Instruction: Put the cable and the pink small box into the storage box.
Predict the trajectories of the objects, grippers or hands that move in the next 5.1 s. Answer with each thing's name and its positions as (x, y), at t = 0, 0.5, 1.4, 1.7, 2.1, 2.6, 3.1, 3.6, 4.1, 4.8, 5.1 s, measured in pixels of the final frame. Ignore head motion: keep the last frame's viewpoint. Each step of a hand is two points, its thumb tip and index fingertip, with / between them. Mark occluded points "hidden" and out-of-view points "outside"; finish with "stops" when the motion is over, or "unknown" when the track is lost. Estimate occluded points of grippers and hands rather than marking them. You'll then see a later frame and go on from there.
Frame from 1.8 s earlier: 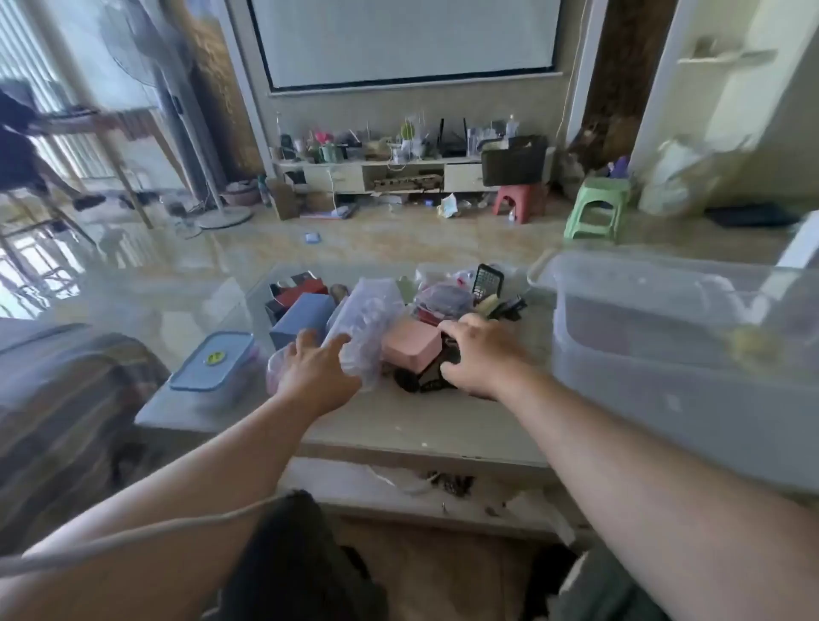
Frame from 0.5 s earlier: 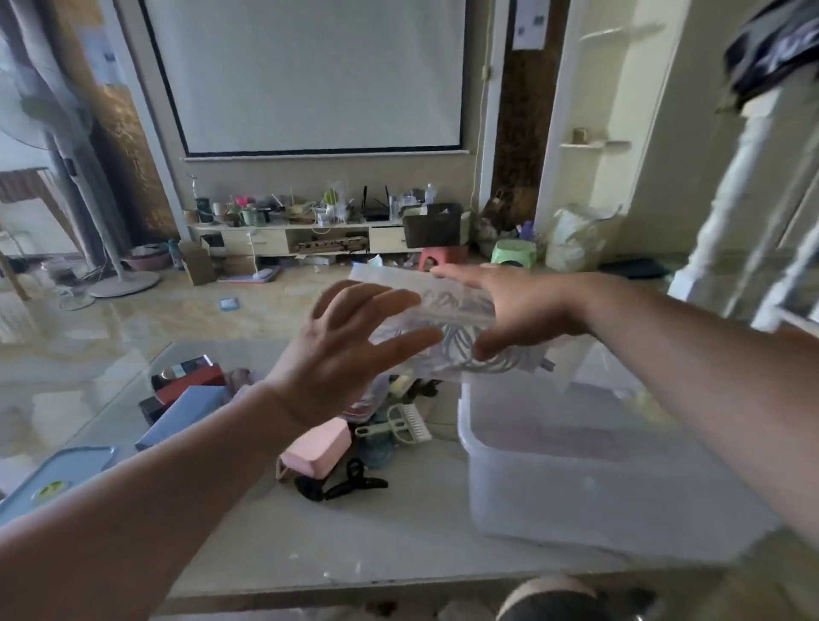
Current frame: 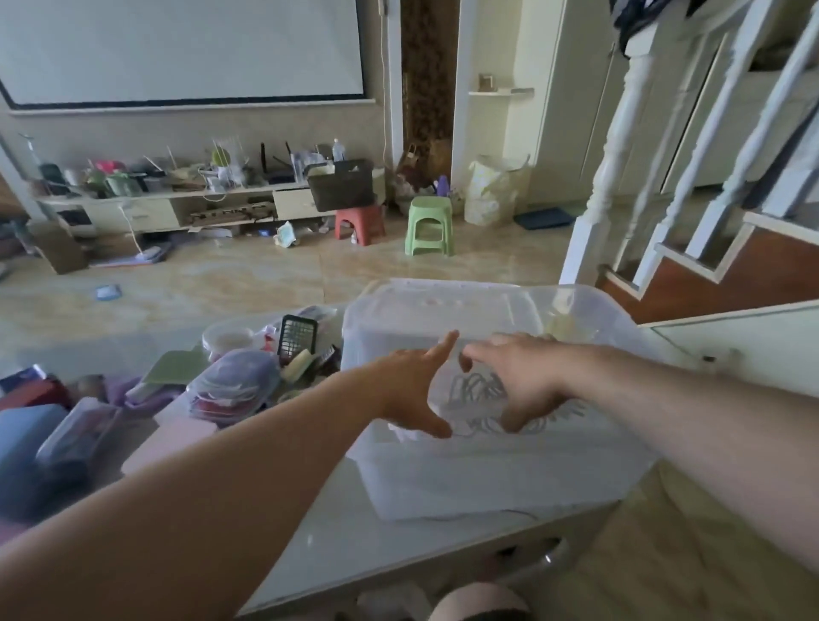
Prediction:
clear tray with white cable: (484, 399) (449, 455) (423, 459) stops
small pink box: (169, 443) (169, 443) (175, 447) (181, 448) (129, 426) (337, 328) (353, 398) (355, 408) stops
clear container with gray lid: (234, 384) (234, 384) (234, 384) (234, 384) (240, 377) (246, 368) (249, 371) (259, 261) (408, 340) (429, 403) (442, 406)
left hand: (451, 432)/(455, 329) (398, 478)/(410, 417) (192, 477)/(147, 435) (186, 479)/(158, 431) (139, 463)/(100, 395) (240, 380)/(221, 346) (258, 401)/(235, 343) (267, 310)/(230, 238) (394, 306)/(411, 340) (391, 405)/(399, 402) (253, 325)/(270, 327)
right hand: (502, 431)/(466, 370) (471, 471)/(457, 436) (165, 458)/(164, 410) (182, 413)/(203, 368) (163, 427)/(118, 390) (336, 372)/(334, 288) (355, 427)/(368, 397) (348, 306)/(335, 241) (445, 382)/(397, 288) (435, 411)/(417, 384) (260, 352)/(254, 321)

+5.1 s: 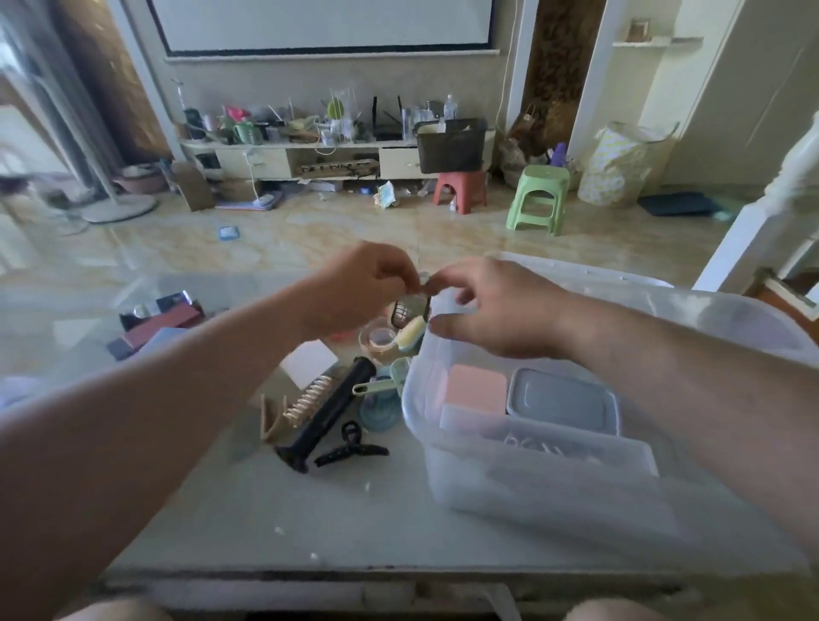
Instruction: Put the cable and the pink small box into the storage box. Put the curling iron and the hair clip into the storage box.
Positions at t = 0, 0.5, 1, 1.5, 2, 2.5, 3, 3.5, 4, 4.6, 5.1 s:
black cylindrical curling iron: (328, 414) (334, 397) (337, 420) (297, 375) (597, 297) (737, 437) (707, 474) (696, 458) stops
beige claw hair clip: (307, 401) (307, 401) (307, 401) (334, 371) (374, 325) (654, 385) (638, 409) (657, 425) (632, 430) hidden hidden
left hand: (408, 290)/(427, 296) (314, 447)/(296, 418) (292, 443)/(263, 449) (307, 421)/(313, 400) (377, 321)/(376, 284) (673, 411)/(680, 371) (654, 407)/(643, 387) (636, 402)/(642, 371) (625, 423)/(609, 402) (280, 404)/(290, 390) (278, 433)/(293, 412)
right hand: (422, 322)/(413, 287) (315, 439)/(309, 411) (303, 432)/(340, 378) (277, 407)/(295, 328) (601, 346)/(592, 233) (733, 461)/(683, 379) (678, 474)/(688, 448) (682, 414)/(682, 420) (627, 396)/(614, 377) (319, 363)/(304, 346) (369, 461)/(360, 455)

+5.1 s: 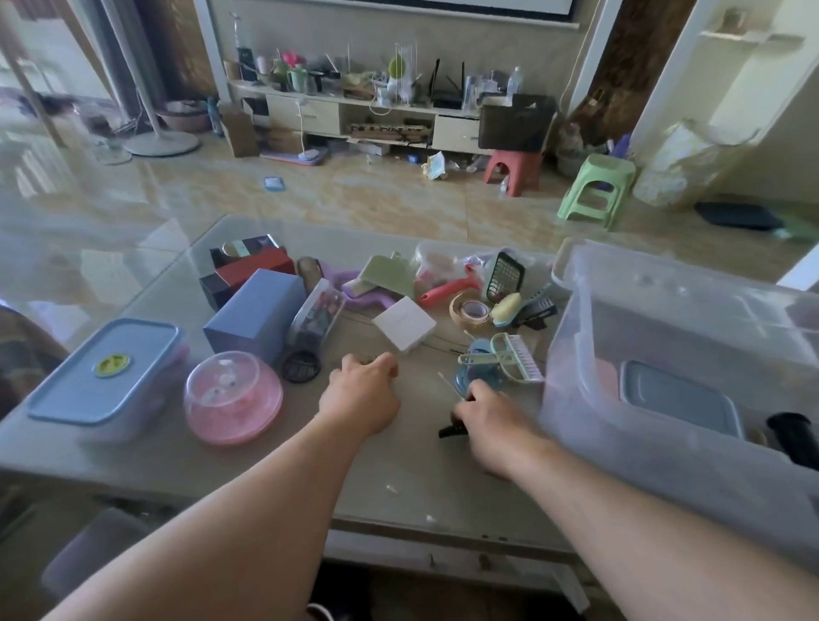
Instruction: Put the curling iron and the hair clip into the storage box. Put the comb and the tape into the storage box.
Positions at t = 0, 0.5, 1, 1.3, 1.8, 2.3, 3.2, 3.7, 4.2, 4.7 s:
black claw hair clip: (457, 426) (601, 296) (805, 396) (783, 431) (800, 467) stops
brown hair clip: hidden (458, 314) (769, 352) (743, 403) (745, 383) (774, 381) (727, 396) stops
cotton swabs: (409, 503) (409, 503) (409, 503) (409, 503) (409, 503) (409, 503) (409, 503) (409, 503) (416, 427) (420, 369)
left hand: (385, 391)/(396, 372) (472, 323)/(479, 281) (799, 357)/(800, 342) (776, 407)/(768, 387) (775, 414)/(759, 369) (746, 447)/(734, 417) (695, 315)/(715, 301) (416, 519)/(431, 482) (420, 410)/(420, 406) (400, 371)/(412, 369)
right hand: (475, 432)/(462, 424) (606, 322)/(601, 297) (805, 404)/outside (776, 435)/(807, 441) (774, 377)/(764, 395) (797, 389)/(794, 376) (784, 336)/(752, 325) (467, 332)/(440, 321) (477, 391)/(466, 357) (469, 383)/(448, 371)

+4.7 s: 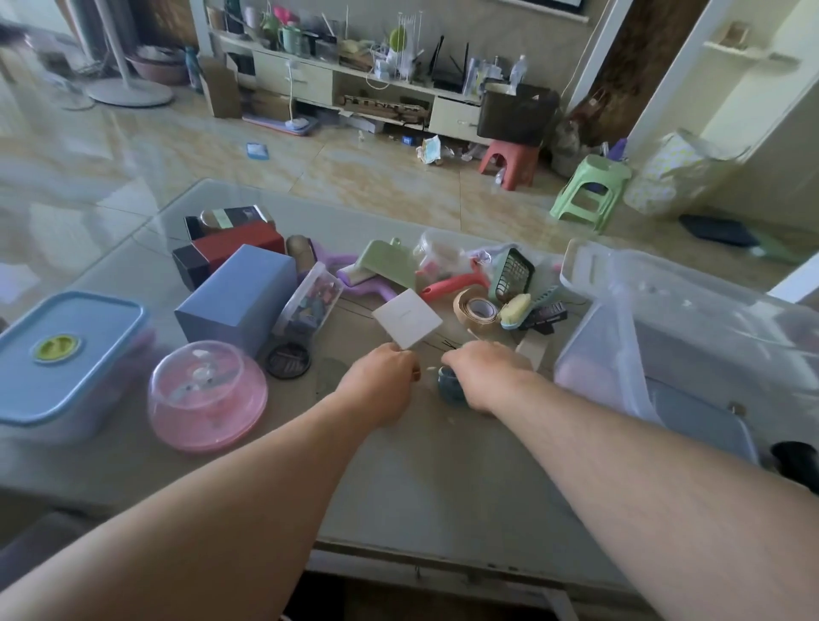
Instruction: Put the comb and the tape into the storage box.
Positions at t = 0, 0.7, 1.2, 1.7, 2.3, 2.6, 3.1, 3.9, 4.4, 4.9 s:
pale green comb brush: hidden (486, 300) outside (814, 473) (804, 472) stops
small purple block: hidden (477, 254) outside outside (725, 393) hidden hidden hidden hidden hidden
blue correction tape dispenser: (450, 383) (450, 383) (450, 383) (450, 383) (450, 383) (450, 383) (450, 383) (460, 363) (462, 372) (430, 398)
translucent gray protractor: (329, 376) (329, 376) hidden hidden hidden hidden hidden hidden (389, 412) (391, 416)
cotton swabs: (425, 371) (446, 413) (671, 257) (796, 388) hidden hidden hidden hidden hidden hidden
left hand: (403, 373)/(415, 371) (429, 402)/(426, 404) (656, 269)/(635, 309) (759, 404)/(756, 407) (650, 367)/(640, 361) (650, 377)/(644, 379) (691, 255)/(701, 257) (360, 381)/(360, 369) (384, 428)/(375, 391) (377, 434)/(370, 396)
right hand: (479, 391)/(455, 376) (471, 272)/(479, 266) outside outside (740, 389)/(730, 388) (761, 404)/(719, 394) (763, 334)/(731, 319) (432, 362)/(482, 346) (447, 405)/(479, 351) (427, 436)/(437, 366)

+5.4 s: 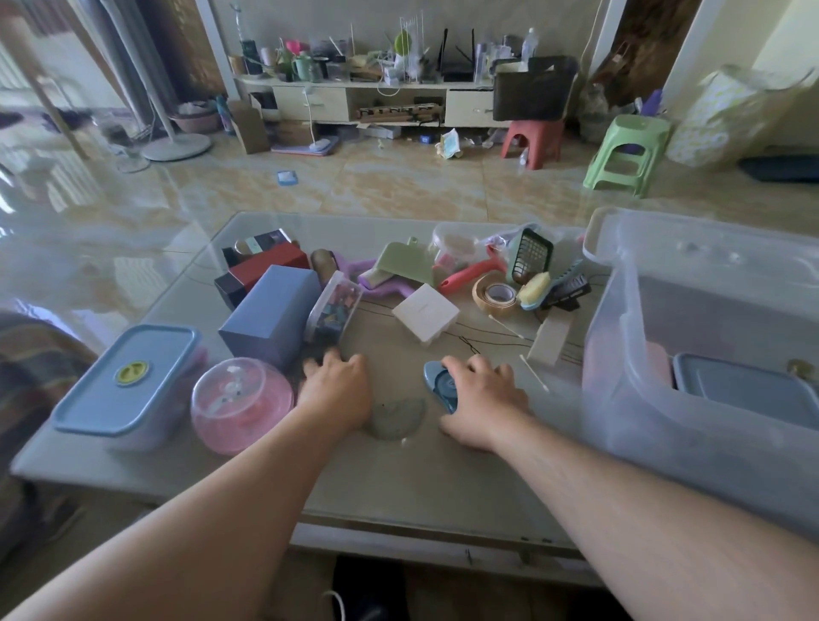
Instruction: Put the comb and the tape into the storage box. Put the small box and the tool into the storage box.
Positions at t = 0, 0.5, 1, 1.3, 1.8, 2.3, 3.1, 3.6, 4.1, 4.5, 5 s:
blue correction tape dispenser: (443, 385) (461, 314) (806, 396) (731, 432) (731, 447) stops
small round black tin: (319, 353) (430, 328) (770, 361) (713, 393) (638, 434) stops
translucent gray protractor: (395, 417) (395, 417) (395, 417) (395, 417) (395, 417) (395, 417) (423, 414) (414, 450) (402, 462) stops
small flat clear patterned box: (550, 339) (550, 339) (550, 339) (550, 339) (550, 339) (550, 339) (499, 373) (463, 396) (477, 414) (486, 423) (479, 416)
left hand: (355, 387)/(360, 369) (446, 333)/(433, 338) (774, 382)/(790, 346) (657, 428)/(664, 418) (730, 309)/(770, 319) (425, 441)/(397, 399) (413, 445)/(409, 395) (398, 462)/(408, 417) (447, 370)/(457, 366) (499, 346)/(522, 338) (513, 386)/(517, 361)
right hand: (446, 414)/(445, 364) (481, 365)/(474, 285) outside (804, 465)/(782, 445) (788, 400)/(752, 365) (464, 386)/(465, 357) (518, 352)/(530, 336) (475, 404)/(487, 398) (479, 433)/(499, 415) (483, 449)/(501, 428) (479, 440)/(500, 419)

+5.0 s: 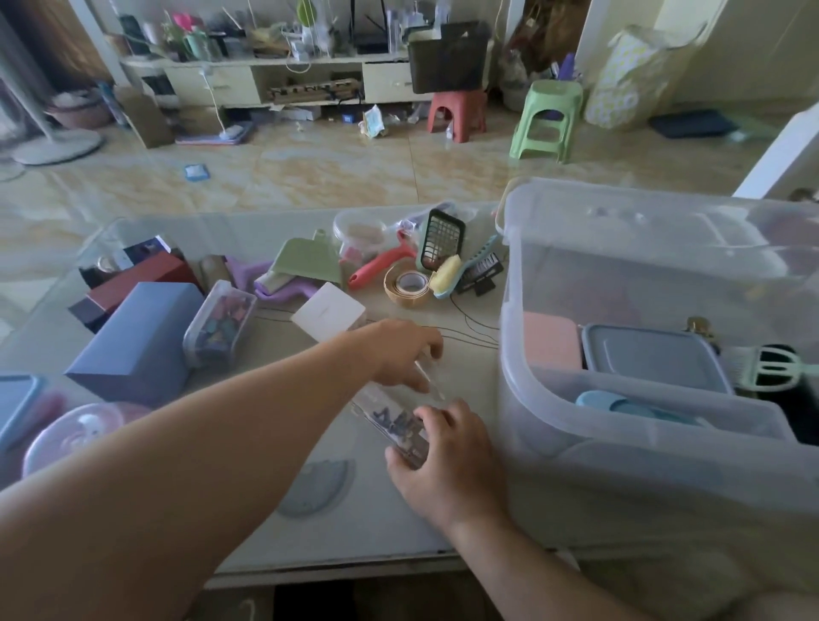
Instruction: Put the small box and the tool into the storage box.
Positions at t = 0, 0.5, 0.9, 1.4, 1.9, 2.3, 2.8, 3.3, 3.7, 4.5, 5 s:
translucent gray protractor: (314, 488) (314, 488) (314, 488) (314, 488) (314, 488) (314, 488) (314, 488) (314, 488) (314, 488) (317, 519) (355, 546)
small flat clear patterned box: (393, 424) (390, 422) (390, 423) (390, 423) (398, 428) (371, 461) outside (656, 363) (658, 367) (675, 379) hidden
cotton swabs: (429, 379) (417, 357) (409, 347) (423, 304) (435, 330) (344, 284) (665, 183) hidden hidden hidden hidden
left hand: (430, 383)/(433, 355) (394, 340)/(397, 335) (388, 339)/(402, 343) (396, 312)/(402, 314) (402, 338)/(405, 340) (315, 289)/(325, 292) (587, 185)/(599, 195) (540, 321)/(538, 316) (562, 358)/(534, 334) (311, 592)/(300, 484) (331, 564)/(330, 544)
right hand: (391, 452)/(415, 424) (392, 450)/(416, 427) (393, 451)/(417, 432) (394, 451)/(418, 435) (392, 452)/(416, 417) (374, 495)/(401, 475) (817, 321)/(795, 269) (676, 394)/(658, 360) (673, 381)/(659, 351) (304, 575)/(312, 481) (354, 565)/(349, 544)

